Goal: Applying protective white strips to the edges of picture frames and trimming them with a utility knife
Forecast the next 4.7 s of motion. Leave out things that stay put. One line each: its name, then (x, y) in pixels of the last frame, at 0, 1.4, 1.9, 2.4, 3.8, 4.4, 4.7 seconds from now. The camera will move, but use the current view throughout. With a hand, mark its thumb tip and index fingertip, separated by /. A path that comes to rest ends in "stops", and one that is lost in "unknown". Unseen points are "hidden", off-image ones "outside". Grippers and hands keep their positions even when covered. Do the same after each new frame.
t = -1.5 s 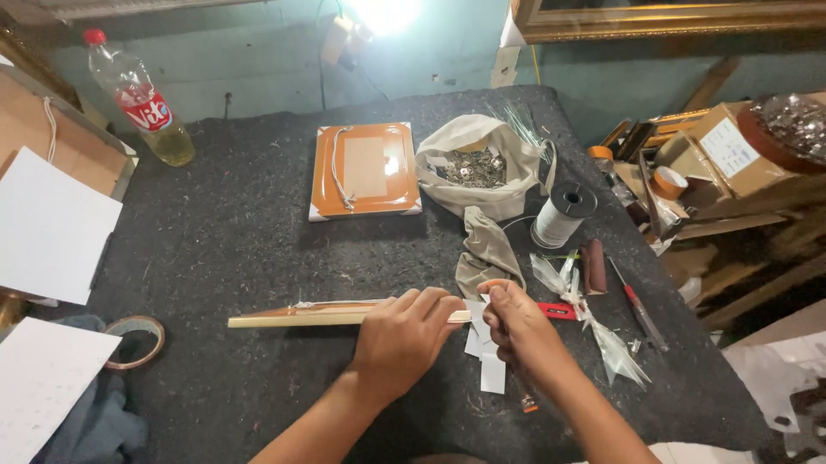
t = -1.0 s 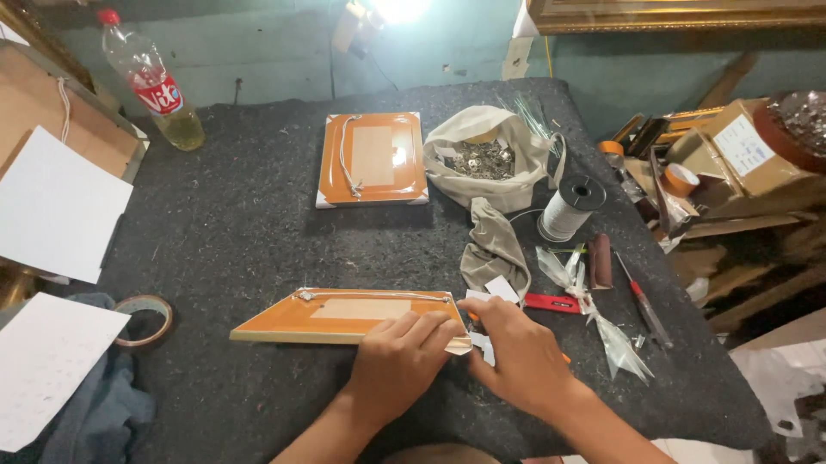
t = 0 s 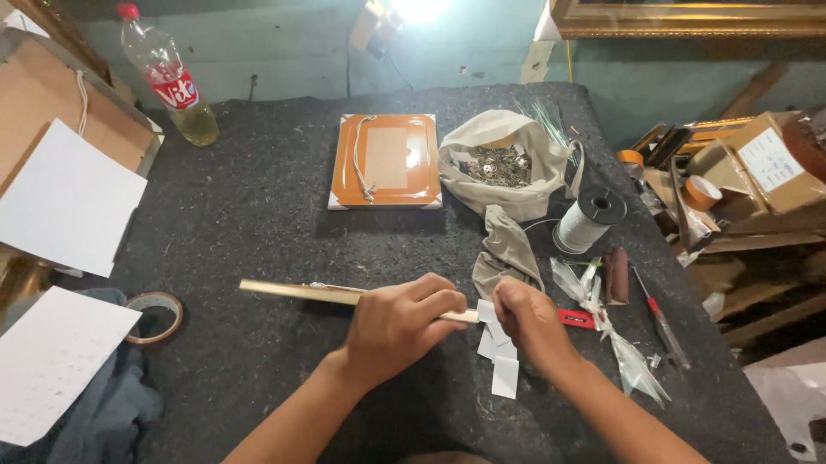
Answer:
gold picture frame with orange back: (351, 298) (356, 274) (346, 304) (351, 314) (394, 229) (366, 255) (362, 244)
orange and metal stapler: (523, 329) (496, 282) (521, 318) (458, 328) (564, 320) (517, 281) (466, 270)
white paper corner protector: (463, 316) (471, 270) (462, 328) (458, 351) (272, 229) (271, 235) (270, 216)
white paper corner protector: (513, 304) (513, 304) (513, 304) (513, 304) (513, 302) (480, 242) (451, 207)
left hand: (470, 321)/(456, 312) (469, 272)/(465, 264) (467, 331)/(455, 319) (456, 355)/(445, 339) (406, 210)/(384, 207) (433, 246)/(428, 211) (436, 242)/(430, 199)
right hand: (502, 282)/(505, 319) (474, 281)/(474, 259) (502, 289)/(501, 317) (461, 358)/(446, 318) (514, 317)/(519, 284) (500, 237)/(501, 227) (468, 215)/(476, 213)

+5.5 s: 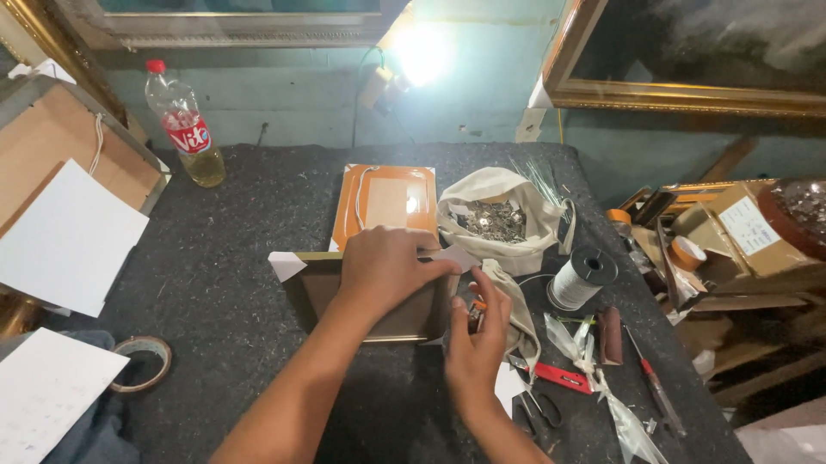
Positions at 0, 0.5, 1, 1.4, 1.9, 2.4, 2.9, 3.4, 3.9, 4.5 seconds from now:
gold picture frame with orange back: (370, 296) (370, 299) (366, 316) (361, 352) (372, 408) (373, 413) (357, 379) (363, 326) (376, 321) (363, 326)
orange and metal stapler: (476, 313) (466, 313) (478, 309) (522, 392) (492, 397) (535, 410) (515, 357) (506, 316) (488, 345) (504, 340)
white paper corner protector: (287, 266) (285, 271) (277, 299) (275, 353) (267, 448) (267, 454) (259, 372) (274, 302) (285, 284) (275, 309)
white paper corner protector: (456, 258) (455, 266) (458, 293) (471, 350) (479, 452) (478, 462) (468, 409) (457, 326) (460, 311) (457, 345)
left hand: (460, 267)/(433, 256) (459, 273)/(435, 264) (464, 289)/(465, 257) (474, 354)/(471, 338) (466, 429)/(469, 420) (462, 445)/(468, 432) (460, 400)/(453, 392) (450, 324)/(443, 322) (454, 320)/(448, 304) (456, 345)/(453, 322)
right hand: (461, 301)/(474, 270) (452, 311)/(476, 273) (460, 302)/(461, 283) (497, 329)/(484, 316) (482, 425)/(477, 388) (487, 435)/(476, 406) (501, 351)/(497, 368) (463, 315)/(461, 308) (469, 331)/(459, 306) (467, 361)/(470, 308)

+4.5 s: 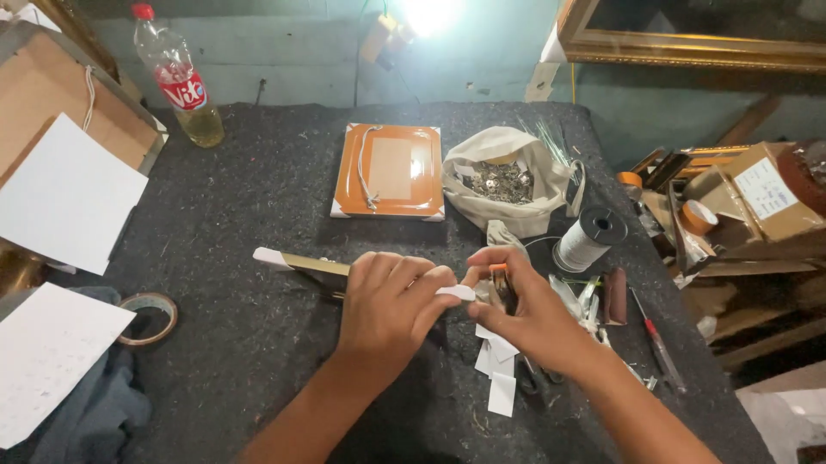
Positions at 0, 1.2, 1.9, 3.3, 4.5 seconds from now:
gold picture frame with orange back: (361, 277) (347, 313) (387, 264) (389, 159) (369, 282)
orange and metal stapler: (506, 294) (495, 312) (553, 340) hidden (529, 330)
white paper corner protector: (270, 258) (254, 299) (262, 211) (359, 103) (309, 217)
white paper corner protector: (457, 293) (447, 341) (443, 176) (432, 114) (410, 211)
left hand: (456, 297)/(454, 273) (447, 343)/(432, 333) (423, 218)/(386, 178) (345, 157)/(341, 150) (314, 297)/(307, 283)
right hand: (468, 314)/(471, 262) (447, 346)/(444, 319) (478, 307)/(469, 275) (424, 163)/(427, 160) (422, 290)/(433, 266)

